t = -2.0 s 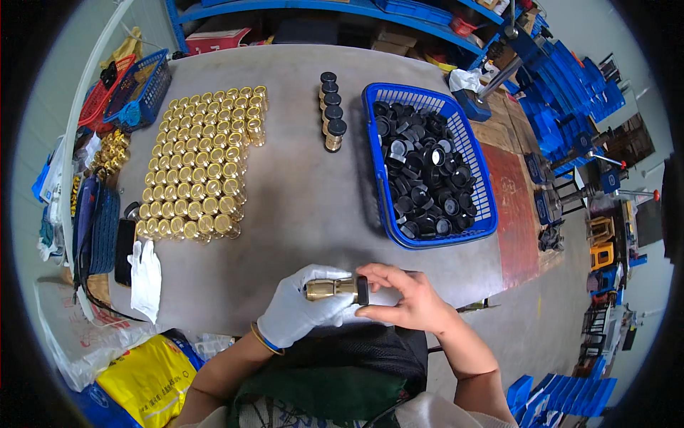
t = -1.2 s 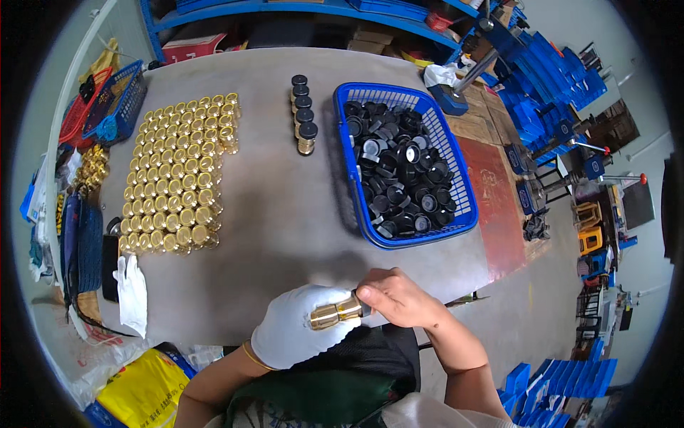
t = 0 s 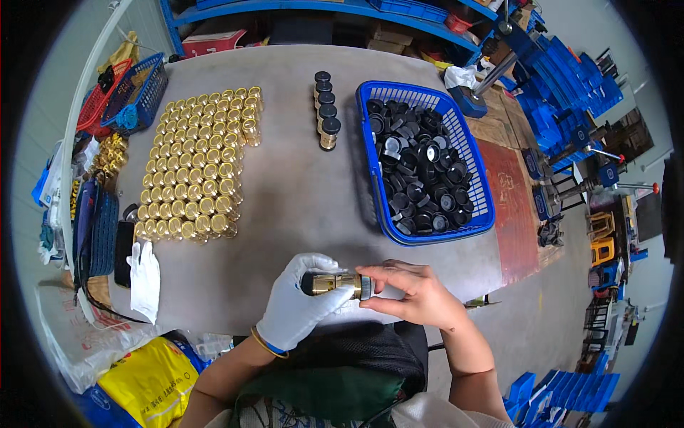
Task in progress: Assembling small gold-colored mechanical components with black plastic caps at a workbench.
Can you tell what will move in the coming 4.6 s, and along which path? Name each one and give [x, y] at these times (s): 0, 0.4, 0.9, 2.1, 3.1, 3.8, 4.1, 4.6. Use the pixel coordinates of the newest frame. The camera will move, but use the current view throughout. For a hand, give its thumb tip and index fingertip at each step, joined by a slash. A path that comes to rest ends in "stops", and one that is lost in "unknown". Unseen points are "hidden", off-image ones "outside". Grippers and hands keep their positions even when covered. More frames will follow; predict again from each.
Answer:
gold metal cylinder: [336, 285] [337, 284] [341, 290] [330, 145] [334, 157] stops
gold metal cylinder: hidden hidden hidden hidden [310, 174] [350, 274] [356, 281] [352, 284]
black plastic cap: [307, 284] [309, 285] [312, 290] [327, 145] [337, 142] stops
black plastic cap: hidden hidden hidden hidden [408, 215] [380, 280] [387, 287] [364, 280]
left hand: [346, 290]/[330, 268] [348, 292]/[331, 261] [350, 292]/[339, 263] [335, 160]/[311, 115] [309, 169]/[302, 171] [366, 281]/[360, 268] [370, 293]/[366, 271] [370, 290]/[365, 253]
right hand: [366, 307]/[360, 269] [370, 306]/[366, 275] [370, 316]/[370, 277] [405, 190]/[412, 181] [396, 224]/[411, 204] [376, 295]/[382, 264] [389, 289]/[384, 273] [409, 198]/[415, 187]

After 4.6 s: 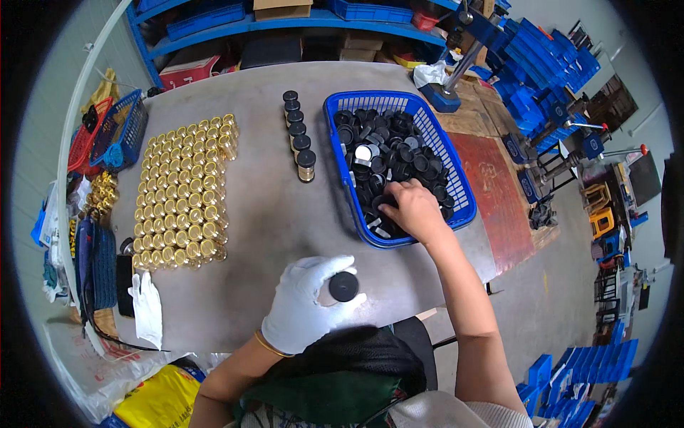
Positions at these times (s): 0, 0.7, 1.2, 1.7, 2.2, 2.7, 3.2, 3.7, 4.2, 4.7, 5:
gold metal cylinder: [332, 291] [320, 281] [323, 288] [322, 293] [324, 294] [328, 295] [327, 296] [329, 294] [308, 213] [308, 191] [308, 191]
black plastic cap: [343, 287] [292, 282] [294, 287] [292, 292] [293, 295] [297, 295] [298, 301] [299, 295] [297, 212] [308, 178] [308, 178]
black plastic cap: hidden [347, 281] [351, 291] [353, 296] [354, 293] [357, 298] [355, 288] [357, 291] [315, 212] hidden hidden
left hand: [351, 295]/[339, 260] [326, 283]/[315, 268] [334, 289]/[319, 275] [333, 295]/[317, 278] [337, 300]/[320, 280] [338, 298]/[324, 278] [340, 307]/[321, 284] [342, 307]/[321, 275] [318, 220]/[287, 177] [293, 168]/[260, 137] [239, 160]/[223, 125]
right hand: [382, 202]/[386, 190] [354, 300]/[344, 264] [354, 306]/[348, 274] [355, 310]/[349, 279] [354, 315]/[349, 281] [356, 318]/[349, 285] [352, 316]/[347, 277] [347, 303]/[351, 278] [375, 197]/[382, 197] [378, 193]/[383, 187] [374, 189]/[388, 171]

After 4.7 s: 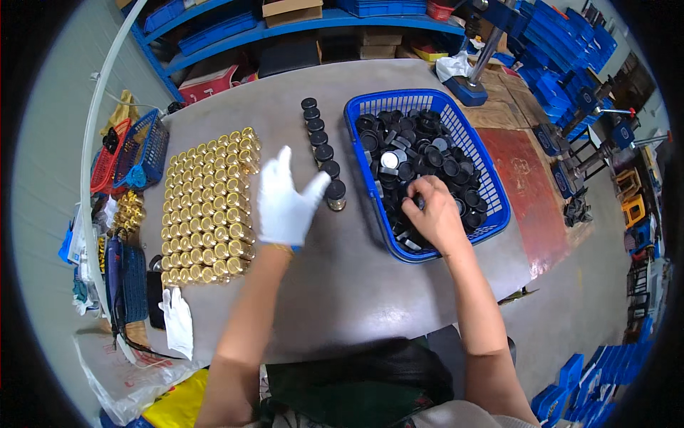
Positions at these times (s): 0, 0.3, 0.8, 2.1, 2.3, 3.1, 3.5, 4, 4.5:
gold metal cylinder: hidden hidden [322, 248] [347, 317] [357, 317] [341, 304] [348, 318] [335, 258] [333, 247]
black plastic cap: hidden hidden [365, 271] [369, 309] [358, 303] [313, 307] [319, 319] [317, 263] [332, 209]
black plastic cap: hidden hidden hidden hidden hidden [375, 297] [384, 311] [354, 250] hidden
left hand: [314, 179]/[276, 149] [259, 172]/[237, 138] [306, 229]/[310, 235] [375, 325]/[359, 289] [373, 323]/[356, 282] [353, 305]/[333, 289] [365, 320]/[341, 298] [350, 263]/[321, 226] [331, 203]/[296, 168]
right hand: [406, 200]/[411, 193] [401, 196]/[415, 175] [368, 285]/[372, 250] [394, 225]/[399, 218] [404, 202]/[404, 189] [374, 317]/[363, 281] [375, 314]/[374, 298] [392, 212]/[398, 213] [414, 209]/[425, 201]

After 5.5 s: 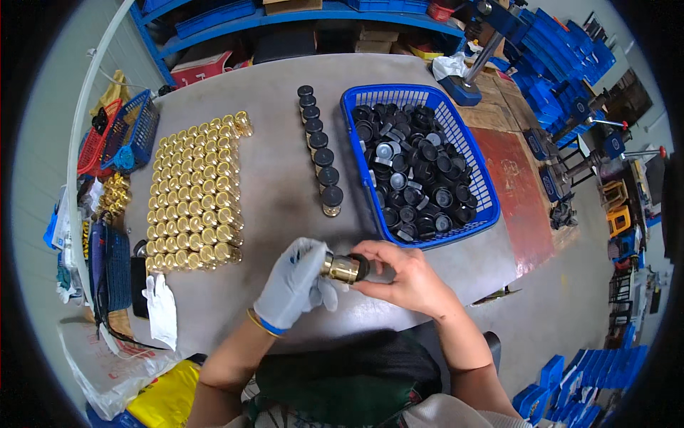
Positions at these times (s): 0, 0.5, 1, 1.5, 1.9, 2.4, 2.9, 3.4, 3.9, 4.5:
gold metal cylinder: [338, 267] [338, 288] [351, 303] [355, 308] [341, 293] [344, 296] [348, 303] [349, 280] [337, 223] [339, 227]
black plastic cap: [360, 266] [369, 293] [381, 305] [384, 300] [313, 286] [314, 297] [320, 305] [328, 286] [331, 214] [342, 215]
black plastic cap: hidden hidden hidden hidden [413, 228] [373, 296] [377, 301] [371, 273] hidden hidden
left hand: [321, 245]/[327, 252] [354, 290]/[353, 282] [367, 313]/[360, 288] [373, 322]/[364, 286] [352, 298]/[334, 263] [354, 298]/[336, 283] [363, 310]/[343, 287] [360, 287]/[339, 252] [347, 229]/[314, 183] [253, 134]/[251, 115]
right hand: [361, 285]/[361, 248] [368, 308]/[371, 277] [375, 315]/[376, 292] [410, 219]/[424, 219] [410, 246]/[418, 230] [377, 316]/[371, 278] [376, 299]/[378, 306] [389, 246]/[392, 256] [397, 206]/[401, 197] [396, 215]/[401, 196]

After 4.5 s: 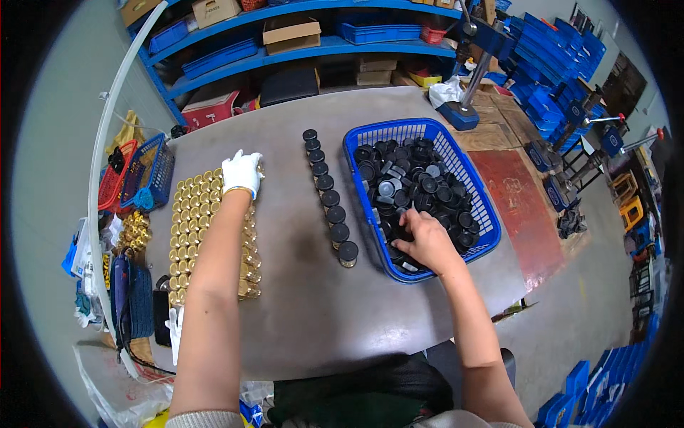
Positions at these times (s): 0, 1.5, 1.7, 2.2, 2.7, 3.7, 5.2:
gold metal cylinder: [260, 170] [348, 326] [355, 332] [358, 329] [347, 311] [348, 322] [348, 280]
black plastic cap: hidden [371, 331] [385, 333] [368, 320] [320, 311] [325, 322] [343, 274]
black plastic cap: hidden hidden hidden hidden [404, 242] [376, 319] hidden
left hand: [264, 176]/[260, 158] [363, 327]/[359, 315] [371, 331]/[367, 315] [376, 333]/[363, 303] [350, 304]/[339, 298] [357, 319]/[345, 308] [357, 277]/[335, 246]
right hand: [401, 245]/[405, 226] [377, 338]/[372, 315] [382, 335]/[384, 322] [401, 251]/[405, 239] [399, 254]/[403, 234] [381, 335]/[374, 308] [400, 249]/[400, 238]

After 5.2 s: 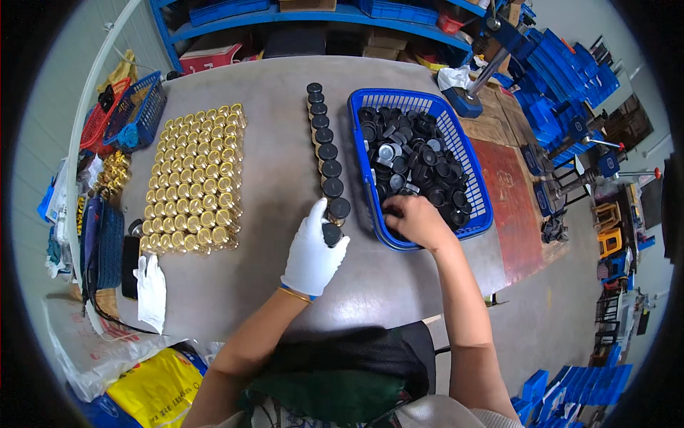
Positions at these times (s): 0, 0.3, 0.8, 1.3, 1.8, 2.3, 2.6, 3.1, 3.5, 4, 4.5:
gold metal cylinder: hidden hidden [235, 265] [310, 289] [322, 307] [324, 304] [327, 304] [331, 309] [331, 306] [329, 302] [321, 284]
black plastic cap: hidden hidden [387, 207] [341, 285] [351, 301] [354, 306] [356, 307] [362, 308] [362, 306] [356, 294] [292, 282]
left hand: [342, 240]/[323, 204] [328, 248]/[301, 205] [243, 266]/[237, 238] [313, 289]/[309, 272] [336, 312]/[330, 294] [337, 304]/[335, 296] [341, 306]/[338, 296] [343, 310]/[340, 295] [342, 303]/[340, 298] [349, 313]/[335, 284] [322, 286]/[310, 267]
right hand: [389, 217]/[390, 207] [390, 219]/[389, 212] [376, 229]/[393, 189] [338, 307]/[335, 260] [350, 321]/[340, 292] [355, 324]/[354, 293] [359, 324]/[356, 296] [359, 327]/[356, 293] [354, 320]/[369, 307] [380, 203]/[388, 196] [355, 291]/[354, 254]

